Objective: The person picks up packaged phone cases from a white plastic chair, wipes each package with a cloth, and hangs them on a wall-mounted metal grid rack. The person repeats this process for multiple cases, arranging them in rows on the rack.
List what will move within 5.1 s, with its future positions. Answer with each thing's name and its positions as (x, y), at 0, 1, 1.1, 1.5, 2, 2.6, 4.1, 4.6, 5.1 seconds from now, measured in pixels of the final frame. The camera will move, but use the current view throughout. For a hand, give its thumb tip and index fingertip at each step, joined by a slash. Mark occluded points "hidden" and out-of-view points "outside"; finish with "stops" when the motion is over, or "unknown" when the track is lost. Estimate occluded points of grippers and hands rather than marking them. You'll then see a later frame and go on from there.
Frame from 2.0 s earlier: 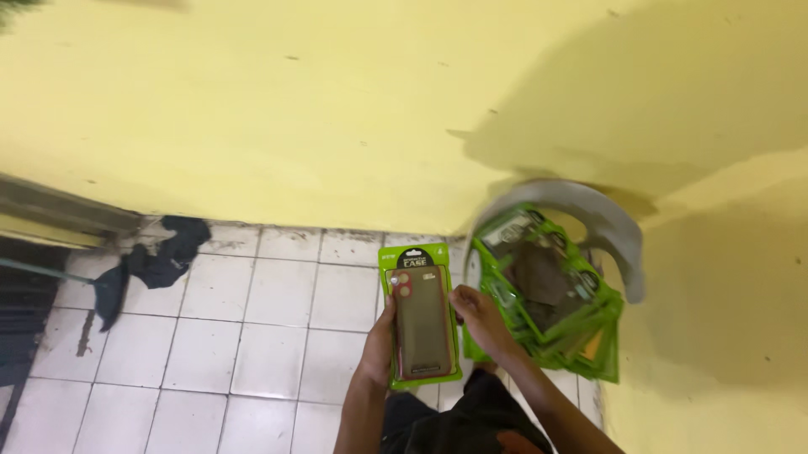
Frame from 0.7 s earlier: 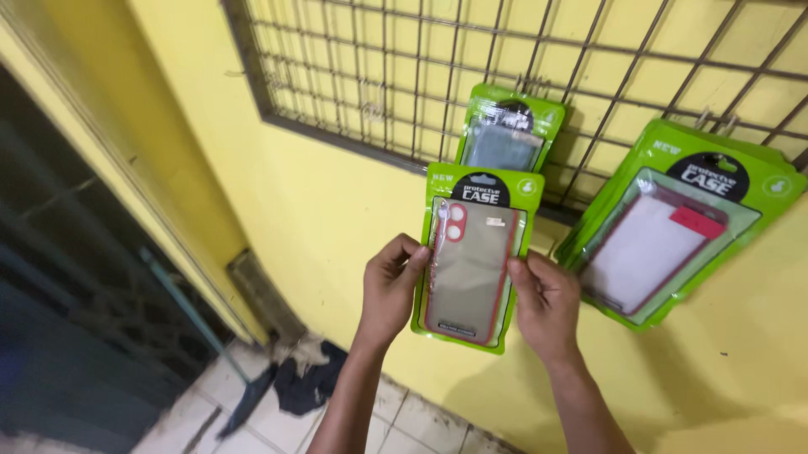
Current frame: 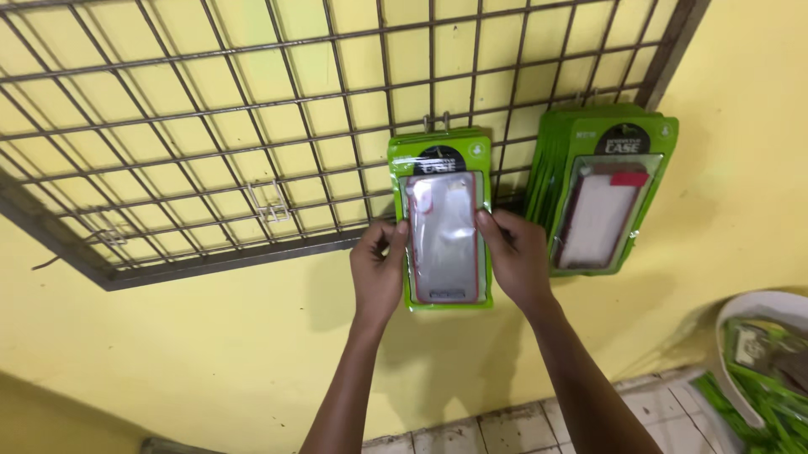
packaged grey phone case with red trim: (444, 227) (403, 214) (403, 214) hidden hidden hidden hidden hidden hidden
packaged black phone case: hidden hidden hidden hidden outside outside outside outside (764, 350)
brown-grey wiping cloth: (784, 385) (784, 385) (784, 385) (784, 385) (784, 385) (784, 385) outside outside outside
left hand: (401, 226)/(400, 246) (470, 377)/(479, 395) (513, 407)/(521, 428) (712, 448)/outside outside outside outside outside outside
right hand: (478, 214)/(486, 237) (544, 385)/(533, 402) (606, 430)/(590, 443) outside outside outside outside outside outside

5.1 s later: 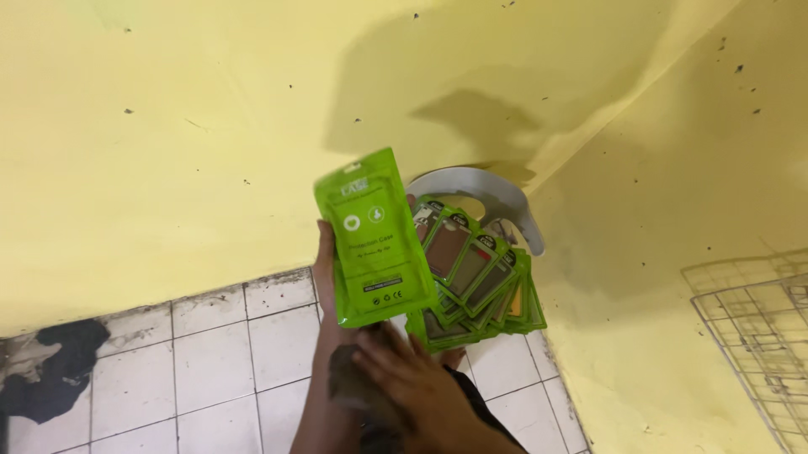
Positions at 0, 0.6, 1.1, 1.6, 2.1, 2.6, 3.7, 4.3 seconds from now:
packaged black phone case: (374, 240) (413, 263) (418, 272) (446, 279) (421, 286) (400, 275) (433, 317) (425, 323)
brown-grey wiping cloth: (364, 385) (385, 293) (472, 257) (494, 275) (506, 245) (393, 293) (446, 239) (449, 252)
left hand: (323, 223)/(382, 195) (369, 253)/(410, 241) (377, 257)/(416, 254) (431, 283)/(421, 246) (386, 278)/(423, 271) (368, 248)/(409, 227) (412, 291)/(429, 284) (402, 302)/(419, 295)
right hand: (388, 409)/(365, 347) (408, 331)/(383, 273) (476, 297)/(494, 248) (479, 300)/(481, 279) (497, 277)/(541, 232) (404, 322)/(401, 272) (464, 253)/(457, 229) (458, 288)/(453, 263)

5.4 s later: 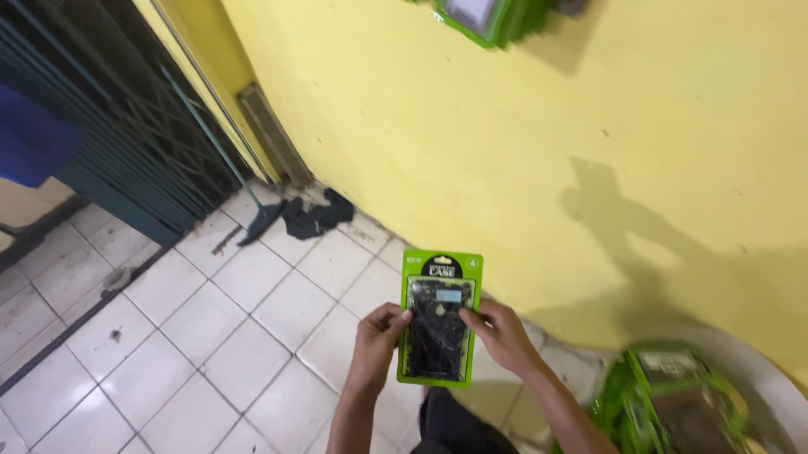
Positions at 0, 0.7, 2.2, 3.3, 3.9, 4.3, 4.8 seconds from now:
packaged black phone case: (439, 318) (393, 113) outside hidden hidden hidden hidden
brown-grey wiping cloth: (694, 420) (694, 420) (694, 420) (694, 420) (694, 420) (717, 424) outside
left hand: (409, 316)/(411, 326) (349, 83)/(355, 88) (444, 114)/(443, 116) (730, 388)/(726, 387) (758, 392)/(764, 368) (748, 387)/(747, 368) (772, 428)/(753, 365)
right hand: (464, 313)/(455, 313) (407, 88)/(402, 93) (488, 165)/(477, 175) outside (783, 453)/(791, 415) outside/(793, 445) outside

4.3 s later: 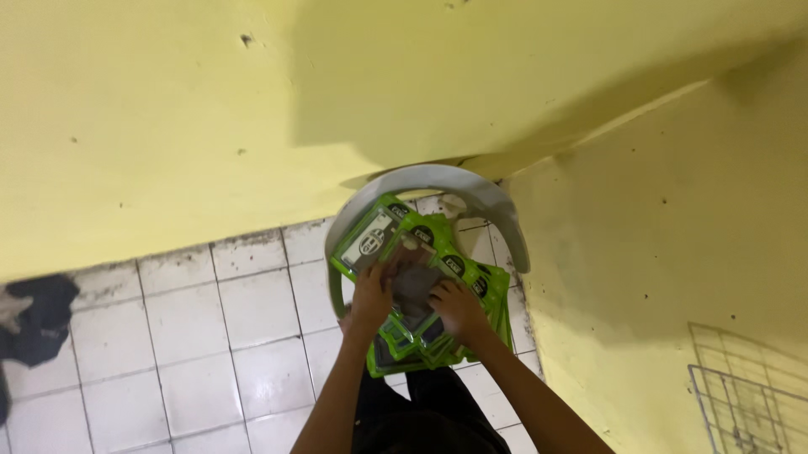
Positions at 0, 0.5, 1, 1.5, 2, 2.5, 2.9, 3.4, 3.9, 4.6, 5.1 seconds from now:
packaged maroon phone case: (407, 259) (407, 259) (401, 268) (398, 308) (391, 377) (351, 390) (339, 408) (342, 431) (338, 376) (300, 391) (331, 438)
brown-grey wiping cloth: (415, 285) (500, 296) (498, 297) (461, 269) (381, 318) (309, 356) (314, 332) (307, 356) (296, 450) (466, 381) (313, 386)
left hand: (389, 280)/(383, 261) (419, 297)/(383, 258) (404, 295)/(375, 256) (375, 306)/(411, 294) (350, 371)/(394, 350) (299, 414)/(333, 374) (285, 430)/(337, 389) (276, 448)/(334, 406) (274, 374)/(335, 362) (237, 435)/(283, 392) (245, 444)/(316, 405)
right hand: (447, 320)/(433, 301) (536, 296)/(519, 279) (537, 298)/(517, 287) (477, 325)/(478, 289) (372, 407)/(391, 368) outside/(293, 419) (311, 429)/(308, 388) outside/(286, 443) outside outside/(452, 427) outside

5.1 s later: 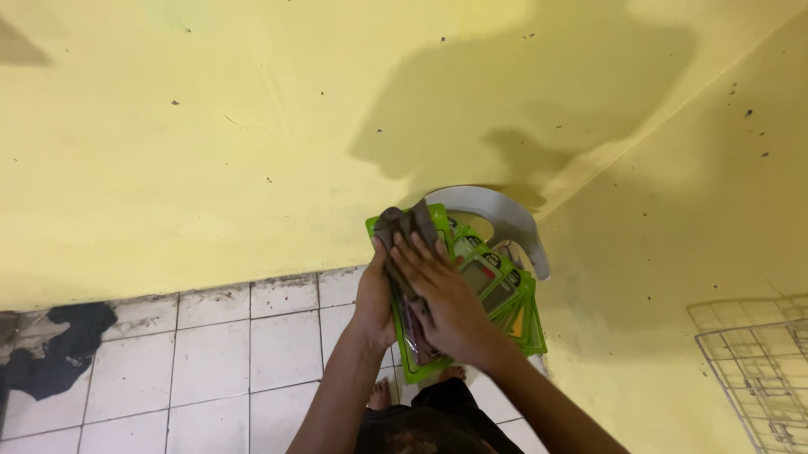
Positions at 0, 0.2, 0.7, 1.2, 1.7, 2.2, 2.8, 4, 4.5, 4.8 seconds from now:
packaged maroon phone case: (414, 296) (423, 279) (442, 265) (450, 281) (439, 301) (393, 344) outside outside outside outside
brown-grey wiping cloth: (407, 246) (403, 271) (470, 299) (469, 264) (461, 280) (460, 270) stops
left hand: (373, 239)/(421, 230) (379, 233)/(421, 228) (408, 237)/(440, 229) (413, 250)/(446, 243) (401, 274)/(432, 265) (344, 321)/(382, 304) outside/(128, 409) outside outside outside
right hand: (407, 294)/(387, 244) (420, 332)/(390, 281) (494, 332)/(475, 304) (483, 271)/(466, 244) (469, 301)/(457, 270) (410, 297)/(404, 294) (162, 388)/(165, 396) outside outside outside

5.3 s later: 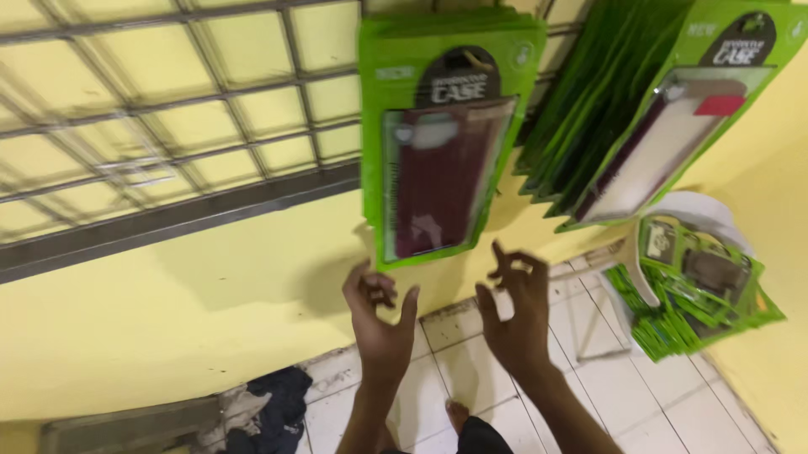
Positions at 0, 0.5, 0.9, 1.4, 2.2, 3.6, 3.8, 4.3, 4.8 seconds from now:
packaged phone case with black-and-white crest: (659, 240) (659, 240) (659, 240) (659, 240) (663, 233) outside outside outside outside
brown-grey wiping cloth: (713, 271) (713, 271) (713, 271) (713, 271) (713, 272) outside outside outside outside
left hand: (417, 289)/(370, 257) (532, 357)/(518, 336) (719, 353)/(702, 334) (756, 256)/(733, 245) (718, 238)/(683, 210) outside outside outside outside
right hand: (479, 286)/(492, 243) (609, 385)/(613, 362) outside outside (793, 270)/(772, 261) outside outside outside outside

